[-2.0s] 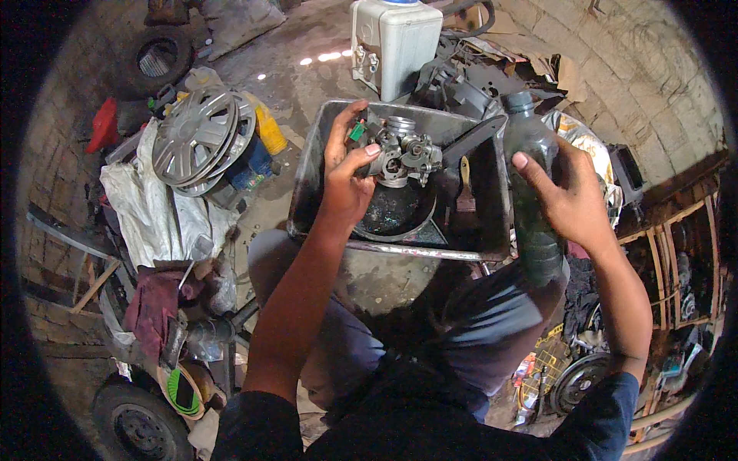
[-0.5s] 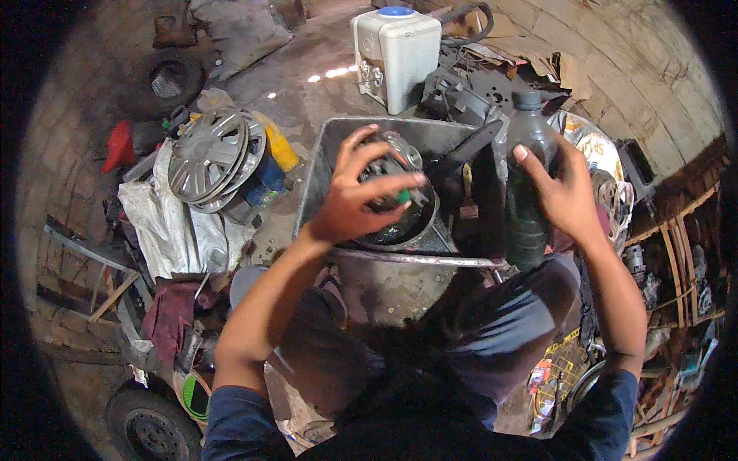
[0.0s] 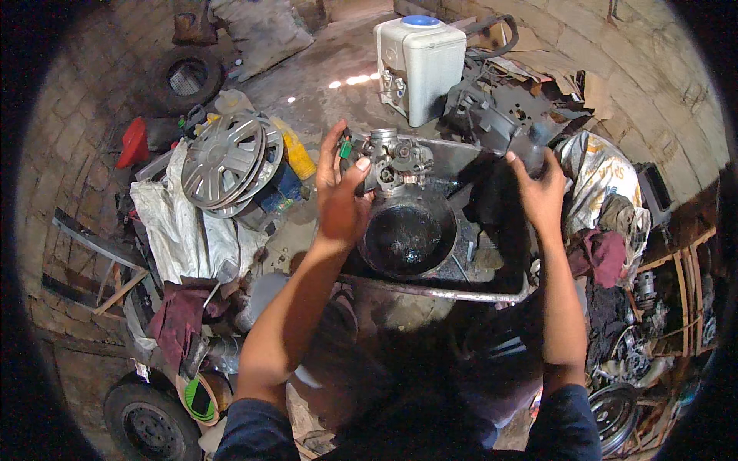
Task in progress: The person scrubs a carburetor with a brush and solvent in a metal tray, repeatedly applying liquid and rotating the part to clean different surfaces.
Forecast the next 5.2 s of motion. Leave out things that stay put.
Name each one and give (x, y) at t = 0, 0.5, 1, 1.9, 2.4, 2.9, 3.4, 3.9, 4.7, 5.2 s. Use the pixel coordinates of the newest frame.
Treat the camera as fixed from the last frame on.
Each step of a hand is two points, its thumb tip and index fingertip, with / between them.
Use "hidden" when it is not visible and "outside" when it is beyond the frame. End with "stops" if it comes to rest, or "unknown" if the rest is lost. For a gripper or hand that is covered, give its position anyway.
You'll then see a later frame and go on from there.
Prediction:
metal carburetor: (390, 163) (409, 158) (396, 148) (319, 149) (384, 184) (434, 215) (448, 221) (455, 226) (449, 217) (453, 212)
plastic solvent bottle with blue cap: (514, 171) (504, 174) (492, 185) (479, 194) (481, 185) stops
thin metal pick tool: (460, 269) (460, 269) (460, 269) (460, 269) (460, 269) (460, 269) (460, 269) (466, 262) (477, 250) (485, 239)
left hand: (367, 168)/(345, 121) (401, 171)/(371, 116) (388, 169)/(352, 110) (294, 171)/(261, 120) (373, 203)/(350, 147) (420, 222)/(411, 167) (435, 231)/(425, 173) (431, 242)/(429, 176) (424, 220)/(443, 203) (441, 216)/(423, 155)
right hand: (508, 154)/(540, 148) (495, 164)/(520, 156) (481, 174)/(508, 160) (476, 205)/(503, 160) (491, 237)/(489, 231) (490, 247)/(487, 240) (475, 260)/(477, 260) (466, 267)/(466, 264) (480, 262)/(480, 249) (468, 260)/(468, 243)

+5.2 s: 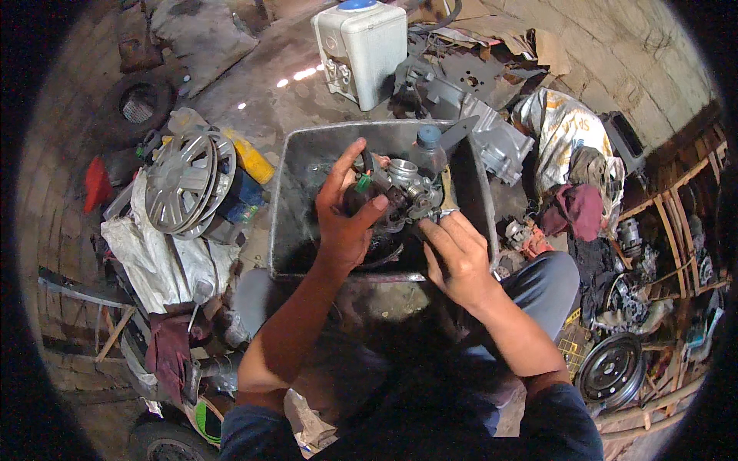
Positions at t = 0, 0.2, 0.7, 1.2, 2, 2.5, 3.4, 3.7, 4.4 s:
thin metal pick tool: (441, 214) (441, 213) (433, 219) (470, 202) (469, 208) (468, 213) (434, 214) (431, 218) (437, 216)
left hand: (387, 200)/(359, 140) (389, 201)/(361, 141) (388, 200)/(360, 143) (376, 198)/(348, 137) (376, 189)/(380, 154) (363, 182)/(367, 161) (377, 174)/(377, 160) stops
right hand: (427, 239)/(422, 222) (432, 233)/(427, 219) (432, 233)/(431, 222) (481, 199)/(475, 181) (447, 205)/(470, 165) (481, 223)/(477, 202) (439, 228)/(435, 217) (439, 226)/(437, 217) (449, 223)/(446, 215)

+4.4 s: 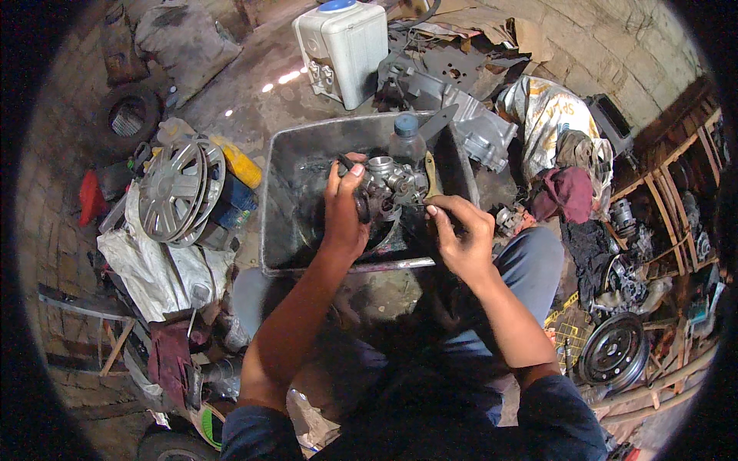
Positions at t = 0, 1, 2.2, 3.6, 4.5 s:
thin metal pick tool: (421, 204) (406, 204) (400, 213) (406, 208) (405, 216)
left hand: (357, 168)/(360, 158) (379, 197)/(355, 159) (363, 178)/(360, 164) (378, 203)/(351, 162) (386, 191)/(363, 162)
right hand: (434, 211)/(430, 202) (418, 219)/(415, 203) (411, 221)/(409, 209) (418, 219)/(420, 205) (412, 223)/(411, 213)

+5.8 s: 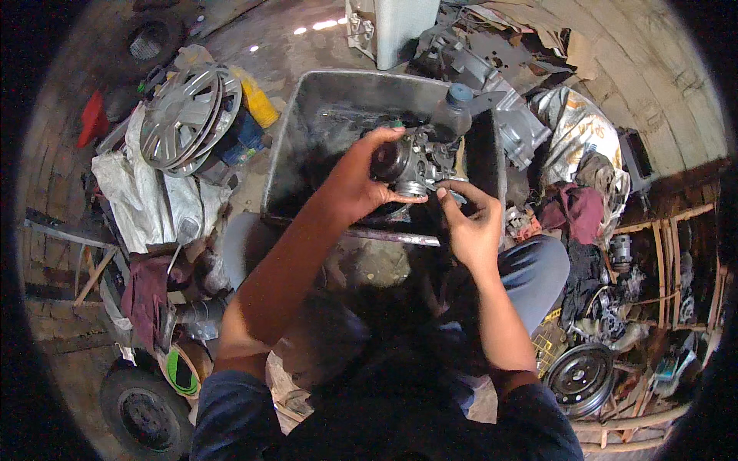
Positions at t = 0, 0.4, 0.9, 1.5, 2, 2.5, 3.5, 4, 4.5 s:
metal carburetor: (412, 163) (406, 167) (396, 168) (391, 122) hidden hidden hidden (405, 131) (416, 124)
thin metal pick tool: (435, 188) (428, 201) (420, 200) (414, 151) (413, 158) (411, 161) (414, 164) (422, 159) (432, 159)
left hand: (393, 129)/(411, 131) (412, 182)/(370, 132) (384, 132)/(375, 134) (373, 88)/(368, 87) unknown
right hand: (441, 192)/(442, 189) (434, 204)/(435, 195) (424, 208)/(424, 195) (421, 159)/(422, 148) (420, 164)/(420, 157) (416, 169)/(417, 162) (422, 168)/(422, 162) (428, 168)/(431, 156) (436, 166)/(442, 155)

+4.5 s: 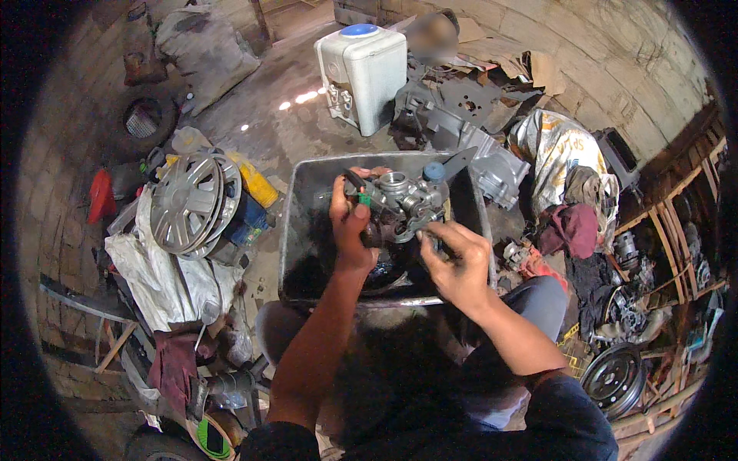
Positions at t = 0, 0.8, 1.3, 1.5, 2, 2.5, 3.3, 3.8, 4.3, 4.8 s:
thin metal pick tool: (419, 232) (428, 226) (423, 226) (426, 222) (440, 227) (437, 217) (433, 221) (424, 221) (430, 223) (432, 230)
left hand: (362, 207)/(368, 174) (343, 197)/(361, 170) (348, 199)/(363, 172) (374, 202)/(364, 172) (366, 189)/(364, 177) (351, 187)/(361, 183) (374, 195)/(350, 179) (380, 195)/(360, 183) (378, 191)/(360, 183) (387, 195)/(367, 189)
right hand: (423, 237)/(426, 227) (435, 231)/(439, 223) (431, 236)/(434, 226) (433, 234)/(436, 223) (444, 234)/(448, 229) (438, 226)/(443, 216) (439, 228)/(441, 218) (430, 233)/(432, 222) (437, 230)/(438, 219) (431, 238)/(436, 226)

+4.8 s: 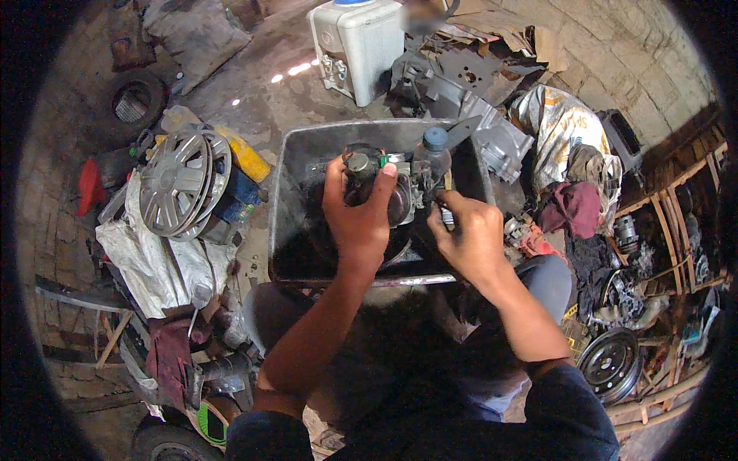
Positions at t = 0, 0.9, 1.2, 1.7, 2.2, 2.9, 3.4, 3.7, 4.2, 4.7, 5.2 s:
left hand: (386, 163)/(363, 157) (334, 150)/(374, 151) (341, 155)/(382, 157) (345, 154)/(379, 155) (342, 153)/(380, 155) (344, 153)/(383, 154) (340, 152)/(380, 155) (337, 153)/(380, 156) (337, 154)/(382, 158) (364, 178)/(344, 149) (349, 165)/(347, 146)
right hand: (433, 211)/(438, 197) (446, 203)/(447, 191) (447, 200)/(449, 188) (445, 202)/(447, 188) (441, 208)/(439, 197) (445, 203)/(447, 191) (450, 204)/(450, 195) (451, 198)/(453, 189) (446, 201)/(446, 191) (451, 206)/(447, 194) (439, 211)/(437, 201)

